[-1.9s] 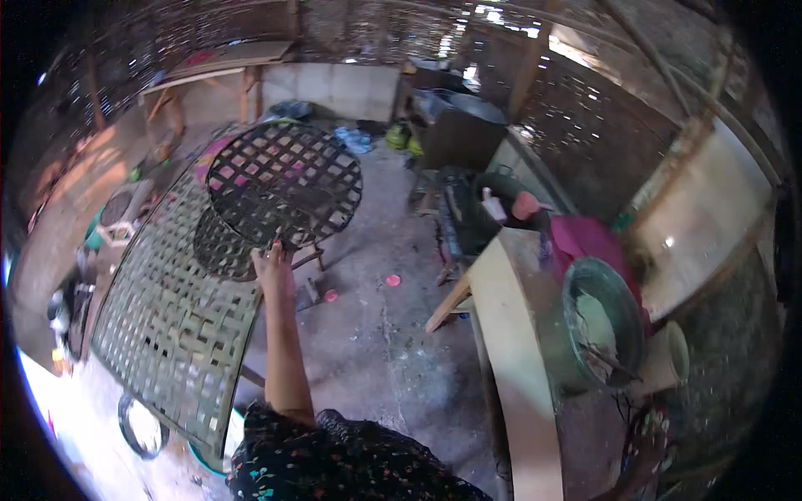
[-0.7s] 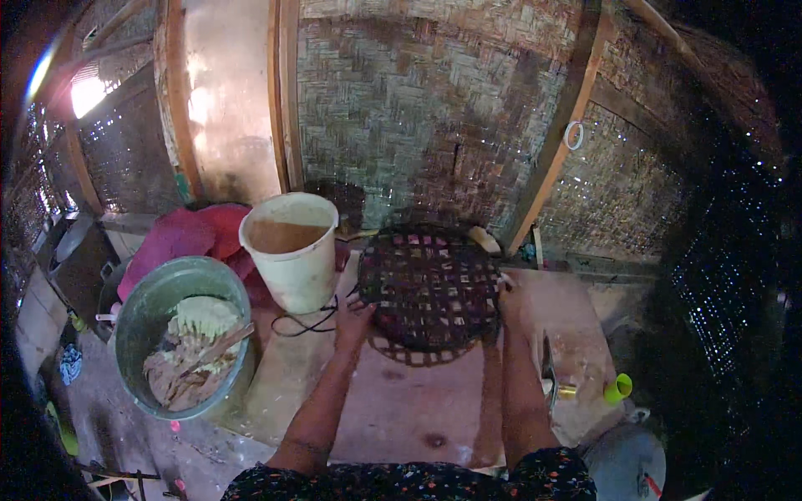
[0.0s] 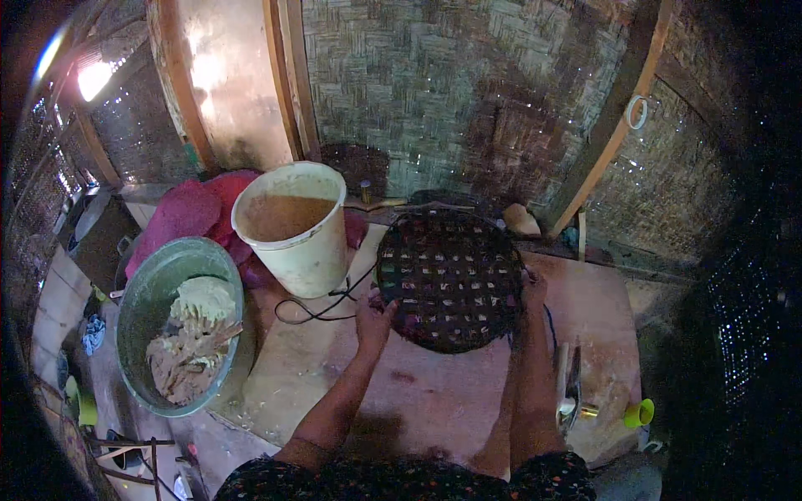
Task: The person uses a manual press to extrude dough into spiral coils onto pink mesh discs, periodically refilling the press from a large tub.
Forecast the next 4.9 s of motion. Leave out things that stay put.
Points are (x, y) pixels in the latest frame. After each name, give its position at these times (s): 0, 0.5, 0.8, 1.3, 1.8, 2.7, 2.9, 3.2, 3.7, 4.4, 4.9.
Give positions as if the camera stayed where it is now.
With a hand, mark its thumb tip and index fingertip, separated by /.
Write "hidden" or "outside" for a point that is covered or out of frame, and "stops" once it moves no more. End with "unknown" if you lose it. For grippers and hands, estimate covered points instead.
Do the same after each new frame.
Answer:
pink mesh disc: (229, 198) (229, 198) (229, 198) (236, 198) (203, 191) (219, 283) (391, 371) (398, 414) (391, 415) (373, 421) (594, 359)
left hand: (396, 303)/(380, 294) (341, 342)/(328, 326) (154, 307)/(146, 288) (250, 220)/(251, 217) (196, 183)/(198, 183) (318, 434)/(332, 433) (401, 488)/(411, 479) (375, 472)/(388, 464) (334, 451)/(334, 436) (319, 457)/(321, 448) (300, 451)/(301, 441)
right hand: (523, 272)/(525, 267) (536, 294)/(542, 286) (527, 349)/(532, 340) (539, 428)/(555, 418) (532, 460)/(549, 447) (522, 459)/(529, 444) (512, 458)/(511, 446) (482, 442)/(492, 431) (479, 414)/(499, 402) (481, 393)/(492, 387) (663, 365)/(662, 356)

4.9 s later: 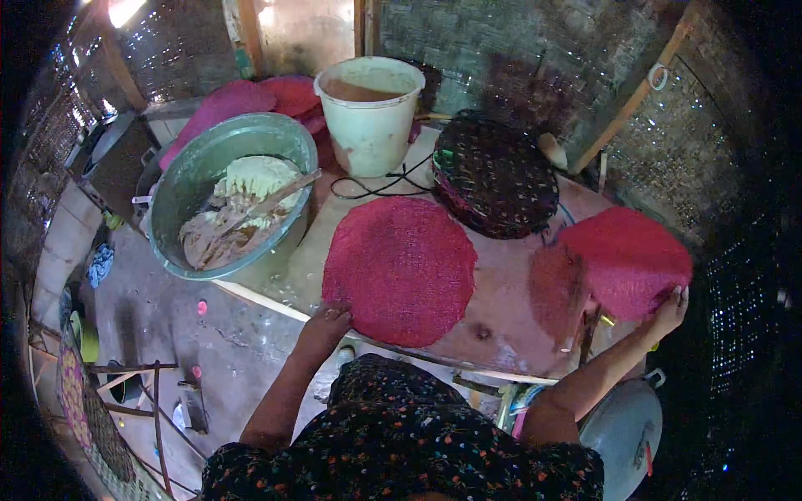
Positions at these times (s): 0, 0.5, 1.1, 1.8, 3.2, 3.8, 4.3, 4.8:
pink mesh disc: (625, 261) (623, 274) (615, 283) stops
pink mesh disc: (400, 271) (409, 272) (408, 267) (408, 267) (451, 288) (467, 276) stops
pale wooden press plunger: (588, 332) (588, 332) (572, 290) (327, 319) (307, 377) (457, 285) (424, 277) (415, 272)
dark press handle with brass cylinder: (603, 323) (603, 323) hidden hidden hidden (418, 297) (428, 300) (425, 290)
left hand: (346, 325)/(348, 315) (342, 318)/(349, 310) (363, 314)/(366, 293) (127, 262)/(195, 261) (132, 320)/(199, 355) (310, 157)/(391, 169) (354, 205)/(380, 210) (339, 194)/(367, 201)
right hand: (680, 286)/(678, 281) (635, 293)/(655, 306) (562, 349)/(586, 321) (420, 345)/(422, 299) (510, 309)/(516, 297) (517, 331)/(478, 346) (475, 296)/(463, 329) (473, 298)/(473, 326)

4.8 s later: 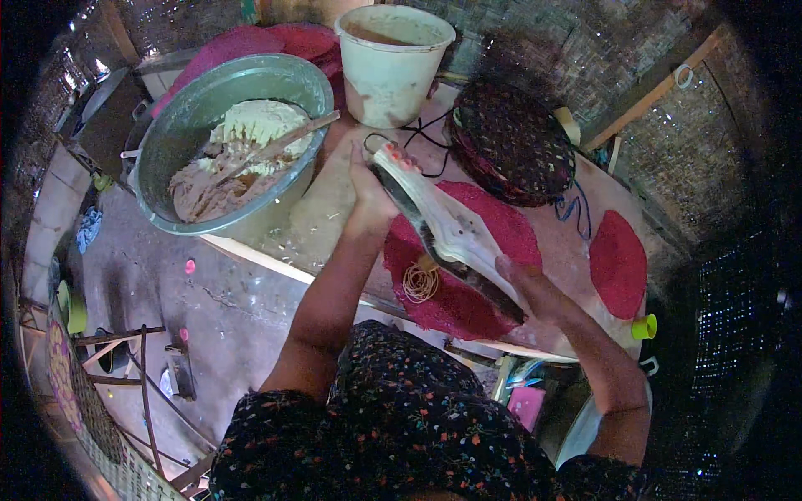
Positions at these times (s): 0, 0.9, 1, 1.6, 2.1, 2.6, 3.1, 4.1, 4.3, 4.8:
pale wooden press plunger: (454, 230) (467, 248) (470, 251) (497, 268) (496, 274) (483, 280) (522, 283) (515, 281) (498, 281) (468, 264)
dark press handle with brass cylinder: (435, 253) (447, 272) (450, 274) (480, 291) (479, 295) (461, 298) (501, 303) (499, 299) (482, 299) (448, 245)
left hand: (350, 143)/(383, 152) (369, 152)/(397, 170) (377, 158)/(406, 176) (410, 176)/(433, 190) (414, 182)/(433, 199) (395, 171)/(424, 193) (456, 184)/(475, 204) (460, 187)/(470, 209) (436, 184)/(453, 209) (474, 316)/(480, 277)
right hand: (498, 265)/(491, 294) (515, 271)/(490, 306) (518, 275)/(493, 310) (540, 289)/(527, 332) (539, 298)/(528, 337) (526, 298)/(502, 336) (558, 305)/(542, 344) (548, 305)/(536, 331) (537, 303)/(520, 338) (546, 277)/(544, 290)

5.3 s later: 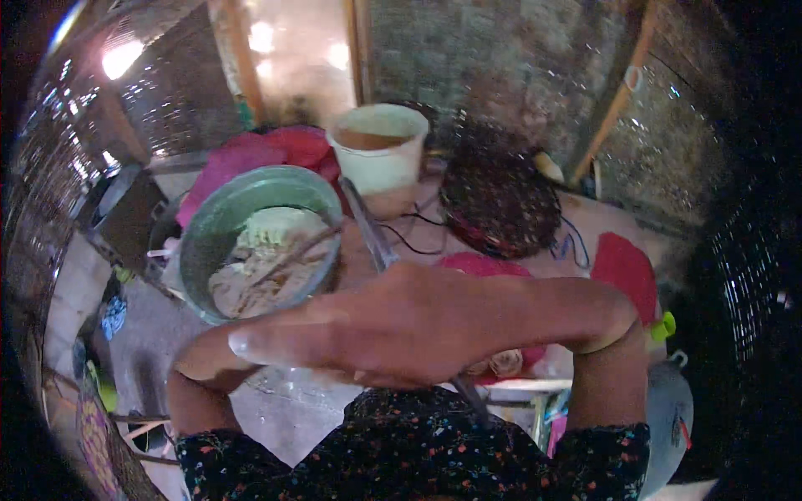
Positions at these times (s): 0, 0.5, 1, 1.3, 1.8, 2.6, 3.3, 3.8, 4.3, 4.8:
pale wooden press plunger: (397, 261) (330, 202) (224, 193) (190, 177) hidden hidden (138, 218) (153, 220) (143, 238) (143, 242)
dark press handle with brass cylinder: (380, 245) (202, 243) (139, 207) (153, 186) (169, 197) (176, 203) (198, 159) (223, 178) (224, 197) (223, 197)
wooden dough spatula: (298, 254) (298, 254) (298, 254) (278, 270) (266, 276) (269, 282) (302, 171) (351, 144) (337, 155) (349, 154)
left hand: (374, 340)/(401, 323) (203, 253)/(197, 231) (156, 204)/(163, 194) (173, 184)/(169, 177) (190, 192)/(182, 181) (195, 190)/(184, 177) (205, 167)/(195, 146) (225, 181)/(224, 159) (218, 200)/(216, 173) (219, 208)/(213, 179)
right hand: (340, 379)/(282, 302) (299, 102)/(301, 88) (291, 198)/(288, 199) (305, 256)/(292, 249) (269, 275)/(253, 270) (270, 276)/(252, 278) (302, 168)/(290, 162) (265, 176)/(249, 161) (253, 184)/(233, 170) (250, 188)/(234, 170)

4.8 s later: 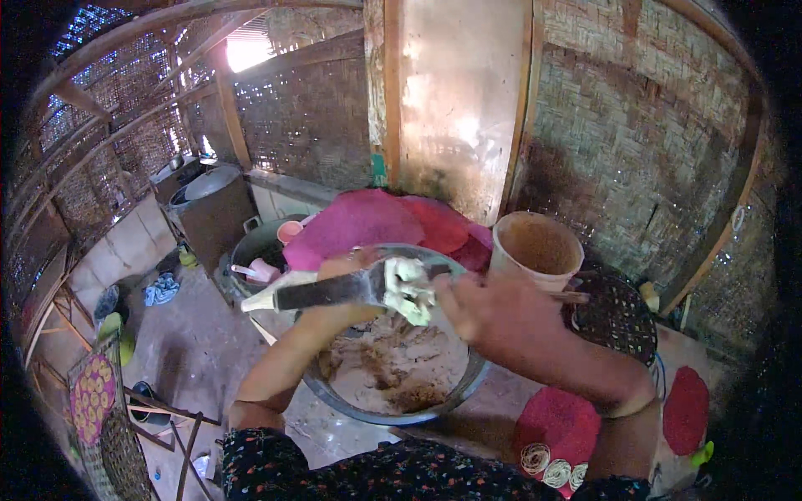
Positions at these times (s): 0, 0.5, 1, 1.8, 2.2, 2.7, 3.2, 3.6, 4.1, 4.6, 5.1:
pale wooden press plunger: (267, 297) (272, 304) (268, 306) (284, 298) (321, 278) (508, 345) (573, 344) (622, 407) (676, 428) (649, 422) (655, 422)
dark press handle with brass cylinder: (391, 286) (378, 274) (375, 288) (364, 264) (297, 210) (358, 252) (488, 378) (591, 426) (645, 439) (632, 431) (638, 431)
wooden dough spatula: (560, 297) (462, 288) (451, 284) (421, 287) (422, 364) (437, 346) stops
left hand: (382, 296)/(382, 260) (387, 282)/(383, 253) (376, 302)/(375, 275) (378, 275)/(376, 257) (315, 236)/(312, 211) (385, 270)/(382, 251) (504, 415)/(509, 382) (590, 475)/(604, 437) (656, 346)/(680, 358) (629, 359)/(642, 366) (633, 352)/(646, 359)
right hand: (472, 315)/(454, 285) (495, 313)/(487, 285) (506, 318)/(488, 284) (445, 309)/(436, 292) (451, 357)/(451, 346) (540, 353)/(489, 368) (571, 426)/(605, 363) (638, 460)/(610, 458) (683, 458)/(642, 480) (658, 453)/(638, 477) (663, 453)/(645, 472)

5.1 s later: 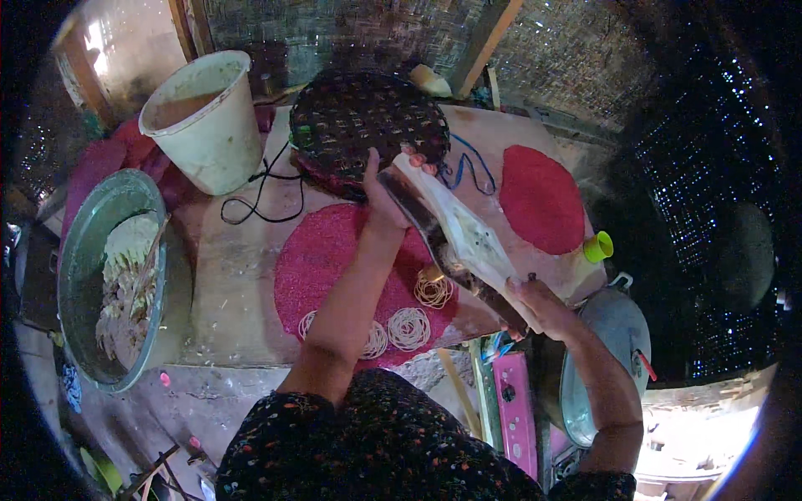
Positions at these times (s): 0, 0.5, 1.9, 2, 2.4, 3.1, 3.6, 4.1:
pale wooden press plunger: (470, 238) (450, 250) (412, 252) (406, 248) (375, 246) (345, 245) (348, 254) (308, 249)
dark press handle with brass cylinder: (445, 259) (432, 268) (394, 271) (391, 269) (357, 269) (337, 275) (338, 276) (297, 274)
left hand: (378, 148)/(404, 151) (369, 172)/(389, 176) (305, 189)/(327, 190) (303, 186)/(325, 185) (261, 186)/(286, 180) (244, 207)/(254, 202) (248, 219)/(263, 216) (204, 209)/(217, 207)
right hand: (514, 282)/(503, 310) (491, 282)/(485, 302) (460, 273)/(468, 305) (452, 266)/(460, 297) (425, 259)/(421, 298) (393, 257)/(414, 289) (394, 267)/(418, 291) (354, 250)/(370, 286)

